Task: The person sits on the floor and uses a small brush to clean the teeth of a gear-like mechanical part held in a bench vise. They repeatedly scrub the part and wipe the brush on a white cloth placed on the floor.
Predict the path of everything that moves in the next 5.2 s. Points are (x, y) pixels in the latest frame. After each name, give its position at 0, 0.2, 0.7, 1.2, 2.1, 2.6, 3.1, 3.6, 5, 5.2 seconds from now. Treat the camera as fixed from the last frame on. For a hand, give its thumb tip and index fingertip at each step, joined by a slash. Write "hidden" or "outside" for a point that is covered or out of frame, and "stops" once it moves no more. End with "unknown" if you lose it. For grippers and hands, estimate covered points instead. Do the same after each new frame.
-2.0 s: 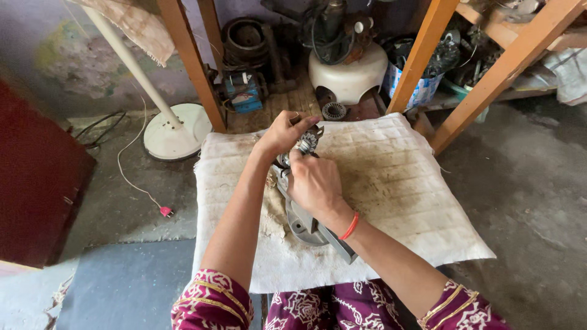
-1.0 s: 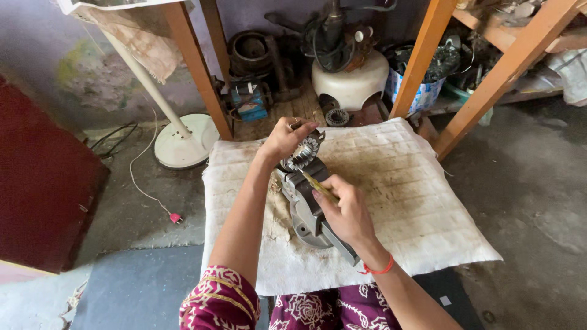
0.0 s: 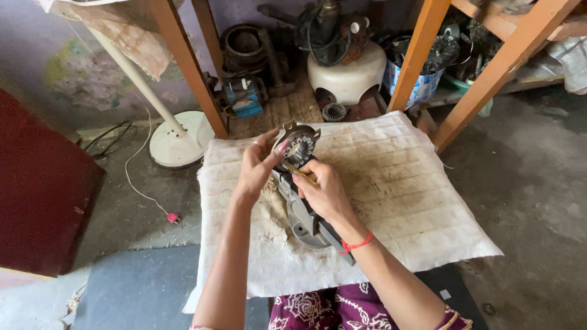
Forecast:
small yellow-handled tool (brush or screwdriver): (300, 174) (304, 172) (302, 172) (298, 169) (297, 175) (338, 174) (369, 174) (359, 184) stops
left hand: (283, 147)/(278, 131) (279, 161)/(275, 145) (273, 158)/(274, 150) (287, 168)/(279, 154) (284, 169)/(276, 155) (284, 167)/(276, 147) (292, 169)/(278, 152) (289, 166)/(279, 156) (292, 162)/(277, 149) (290, 164)/(274, 153)
right hand: (294, 175)/(297, 181) (299, 174)/(300, 178) (299, 174)/(300, 178) (299, 174)/(298, 179) (295, 179)/(298, 173) (302, 184)/(298, 162) (368, 179)/(374, 173) (361, 194)/(366, 193) stops

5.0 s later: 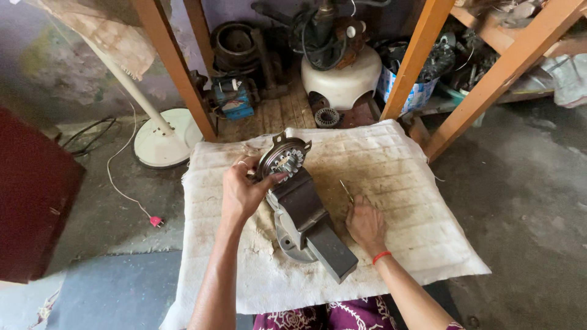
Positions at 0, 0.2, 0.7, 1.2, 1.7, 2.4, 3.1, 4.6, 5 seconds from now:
small yellow-handled tool (brush or screwdriver): (349, 195) (350, 195) (350, 196) (349, 194) (351, 194) (349, 195) (337, 187) (321, 190) (312, 185)
left hand: (282, 176)/(267, 161) (281, 179)/(264, 165) (276, 180)/(264, 166) (279, 180)/(259, 170) (280, 178)/(268, 162) (267, 195)/(261, 189) (268, 195)/(265, 190) stops
right hand: (350, 204)/(357, 205) (350, 204)/(357, 204) (350, 204)/(357, 204) (351, 205)/(356, 204) (350, 204)/(357, 203) (352, 203)/(357, 201) (338, 196)/(343, 186) (319, 193)/(323, 185) (310, 187)/(312, 179)

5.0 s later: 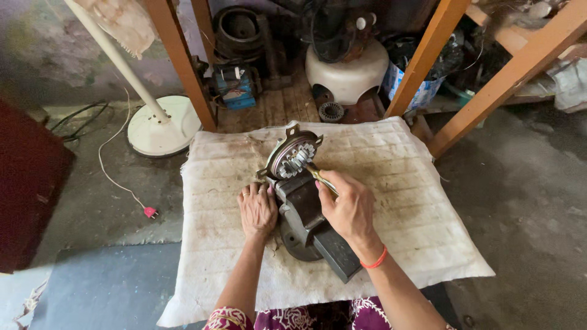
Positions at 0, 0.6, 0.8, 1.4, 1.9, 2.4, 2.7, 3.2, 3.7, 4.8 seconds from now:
small yellow-handled tool (brush or screwdriver): (322, 180) (326, 182) (336, 179) (326, 173) (320, 193) (313, 188) (309, 188) (303, 182) stops
right hand: (320, 182)/(321, 173) (325, 184)/(328, 180) (335, 184)/(339, 178) (321, 177)/(325, 172) (321, 197)/(325, 189) (312, 192)/(315, 185) (306, 191)/(308, 182) (305, 191)/(305, 181) (305, 183)/(304, 176) (298, 182)/(303, 176)

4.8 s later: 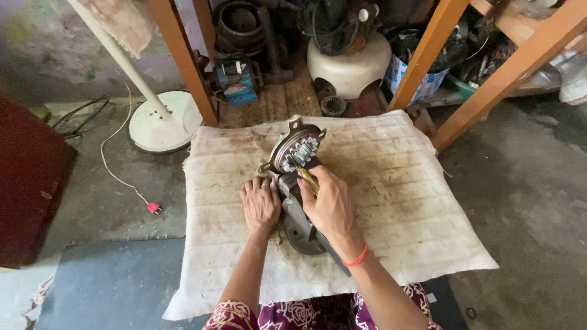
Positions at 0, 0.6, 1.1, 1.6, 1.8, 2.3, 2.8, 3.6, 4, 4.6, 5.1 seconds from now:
small yellow-handled tool (brush or screwdriver): (308, 178) (305, 173) (305, 173) (324, 190) (322, 191) (313, 187) (304, 180) stops
right hand: (303, 177)/(308, 171) (307, 179)/(312, 182) (312, 173)/(314, 188) (331, 196)/(336, 209) (324, 197)/(327, 196) (312, 190)/(317, 188) (308, 191)/(309, 180) (300, 192)/(308, 175) (300, 184)/(307, 180) (301, 180)/(307, 179) (303, 188)/(309, 185)

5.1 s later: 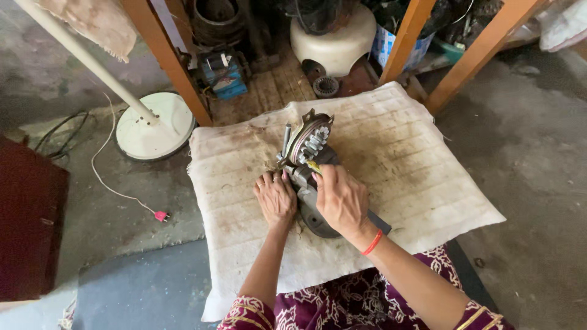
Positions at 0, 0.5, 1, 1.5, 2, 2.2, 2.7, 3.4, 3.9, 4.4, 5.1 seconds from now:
small yellow-handled tool (brush or screwdriver): (314, 166) (314, 170) (316, 168) (314, 170) (310, 169) (320, 181) (337, 176) (331, 176) (318, 171) (350, 165) (347, 151)
left hand: (285, 174)/(281, 174) (285, 176)/(280, 176) (284, 175)/(279, 173) (281, 174)/(277, 172) (279, 175)/(272, 171) (279, 176)/(272, 171) (280, 174)/(275, 173) (281, 174)/(276, 172) (281, 173)/(277, 172) (235, 151)/(237, 144) (304, 73)/(310, 81)
right hand: (316, 175)/(322, 171) (319, 171)/(323, 176) (321, 178)/(324, 170) (323, 165)/(327, 172) (317, 170)/(319, 184) (331, 179)/(326, 195) (344, 182)/(351, 179) (337, 185)/(346, 182) (323, 183)/(331, 177) (352, 171)/(359, 175) (348, 158)/(355, 151)

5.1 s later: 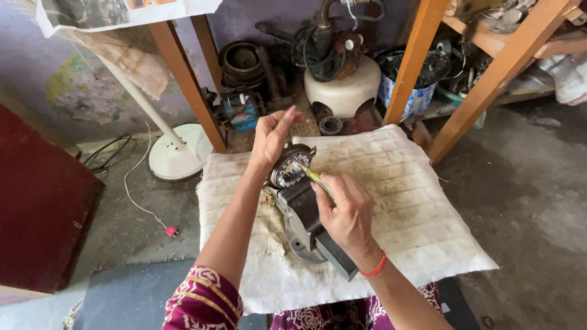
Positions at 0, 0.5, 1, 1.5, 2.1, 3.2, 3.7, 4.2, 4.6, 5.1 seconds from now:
small yellow-handled tool (brush or screwdriver): (316, 178) (306, 170) (315, 173) (309, 175) (317, 181) (312, 169) (319, 168) (317, 171) stops
left hand: (294, 113)/(302, 120) (304, 137)/(309, 142) (303, 134)/(311, 139) (304, 135)/(309, 140) (303, 134)/(309, 138) (304, 135)/(309, 141) stops
right hand: (317, 184)/(322, 178) (313, 179)/(310, 172) (307, 170)/(322, 175) (298, 174)/(319, 177) (315, 181)/(324, 183) (319, 179)/(319, 169) (315, 169)/(327, 160) (309, 173)/(327, 168) (310, 173)/(329, 176) (325, 170)/(328, 172)

